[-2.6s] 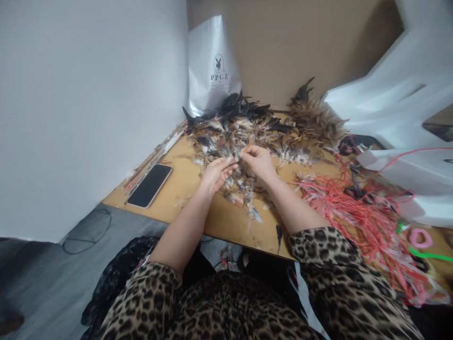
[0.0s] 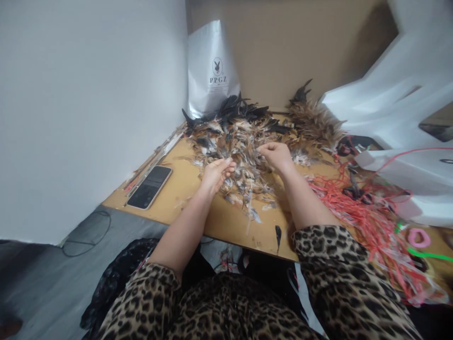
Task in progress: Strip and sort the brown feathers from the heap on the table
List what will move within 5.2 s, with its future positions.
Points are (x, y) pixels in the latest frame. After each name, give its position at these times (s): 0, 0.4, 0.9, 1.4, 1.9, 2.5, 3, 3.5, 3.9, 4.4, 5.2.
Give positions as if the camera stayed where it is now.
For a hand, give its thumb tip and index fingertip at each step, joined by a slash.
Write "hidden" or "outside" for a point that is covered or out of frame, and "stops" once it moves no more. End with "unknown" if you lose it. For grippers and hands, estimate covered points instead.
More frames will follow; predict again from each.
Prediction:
right hand: (258, 149)/(258, 152) (254, 159)/(255, 161) (256, 161)/(255, 163) (251, 159)/(256, 163) (251, 155)/(258, 158) (249, 151)/(259, 154) (238, 157)/(245, 161) (236, 160)/(237, 161) (237, 160)/(238, 162) (238, 158)/(235, 159) (232, 158)/(239, 164)

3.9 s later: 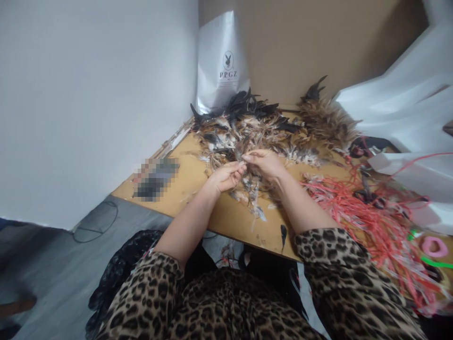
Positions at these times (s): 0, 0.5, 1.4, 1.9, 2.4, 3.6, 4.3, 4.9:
bunch of brown feathers: (239, 151) (238, 149) (237, 143) (236, 147) (240, 148) (244, 147) (232, 143) (232, 144)
left hand: (243, 165)/(244, 163) (241, 162)/(244, 160) (242, 157)/(238, 160) (243, 160)/(241, 162) (246, 162)/(245, 166) (244, 161)/(244, 165) (238, 155)/(239, 156) (236, 155)/(238, 155)

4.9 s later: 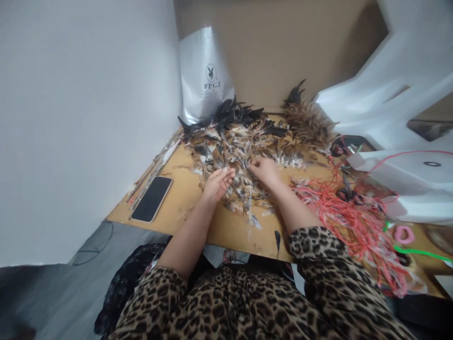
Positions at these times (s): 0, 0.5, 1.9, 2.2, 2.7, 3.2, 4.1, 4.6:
right hand: (251, 166)/(252, 168) (246, 164)/(248, 164) (254, 162)/(254, 165) (257, 165)/(257, 167) (256, 164)/(258, 167) (237, 168)/(241, 169) (234, 171)/(237, 172) (242, 168)/(239, 169)

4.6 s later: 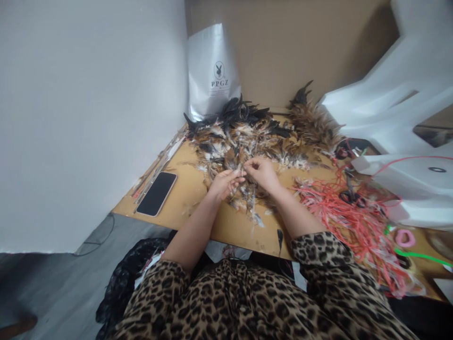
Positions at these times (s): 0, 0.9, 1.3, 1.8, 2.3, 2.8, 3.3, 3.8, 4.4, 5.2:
bunch of brown feathers: (234, 161) (234, 159) (235, 160) (228, 157) (224, 158) (224, 158) (230, 159) (227, 156) (230, 157) (233, 158)
right hand: (248, 167)/(245, 168) (241, 166)/(243, 167) (241, 166)/(243, 167) (257, 167)/(257, 168) (248, 174)/(244, 171) (249, 174)/(248, 174) (251, 165)/(248, 165) (247, 164)/(247, 165) (241, 166)/(243, 169) (240, 166)/(244, 170)

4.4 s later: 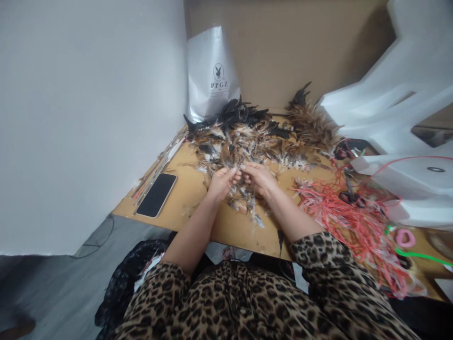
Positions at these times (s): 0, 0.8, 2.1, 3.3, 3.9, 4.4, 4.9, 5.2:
bunch of brown feathers: (229, 158) (233, 159) (241, 159) (236, 158) (234, 158) (237, 162) (237, 165) (223, 158)
thin pale plastic string: hidden hidden hidden (295, 205) (303, 169) (258, 168) (252, 172) (258, 171)
left hand: (237, 170)/(237, 172) (240, 172)/(240, 175) (245, 175)/(245, 179) (241, 172)/(241, 176) (241, 173)/(240, 175) (240, 175)/(240, 177) (243, 179)/(244, 180) (231, 170)/(230, 171)
right hand: (241, 167)/(243, 170) (240, 167)/(244, 171) (240, 169)/(248, 176) (303, 196)/(298, 196) (306, 155)/(305, 155) (268, 154)/(268, 155) (264, 155)/(265, 155) (294, 155)/(293, 156)

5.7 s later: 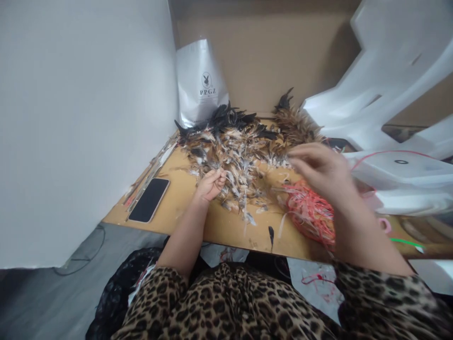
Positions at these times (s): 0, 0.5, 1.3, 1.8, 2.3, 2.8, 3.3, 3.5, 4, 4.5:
bunch of brown feathers: (215, 161) (219, 160) (227, 170) (235, 172) (239, 187) (232, 163) (234, 180) (241, 182) (232, 164) (243, 175)
thin pale plastic string: (255, 166) (232, 175) (229, 184) (239, 182) (240, 193) (236, 176) (236, 190) (240, 185) (232, 178) (241, 194)
left hand: (222, 172)/(221, 173) (227, 172)/(227, 176) (241, 187)/(235, 192) (238, 184)/(235, 190) (246, 197)/(240, 202) (235, 176)/(235, 181) (237, 190)/(237, 195) (241, 186)/(240, 193) (234, 177)/(233, 183) (239, 191)/(236, 197)
right hand: (292, 161)/(289, 155) (236, 174)/(237, 178) (232, 183)/(235, 184) (244, 175)/(245, 179) (236, 185)/(237, 185) (238, 176)/(240, 179) (236, 184)/(238, 186) (238, 179)/(239, 180) (236, 178)/(236, 181) (239, 182)/(242, 184)

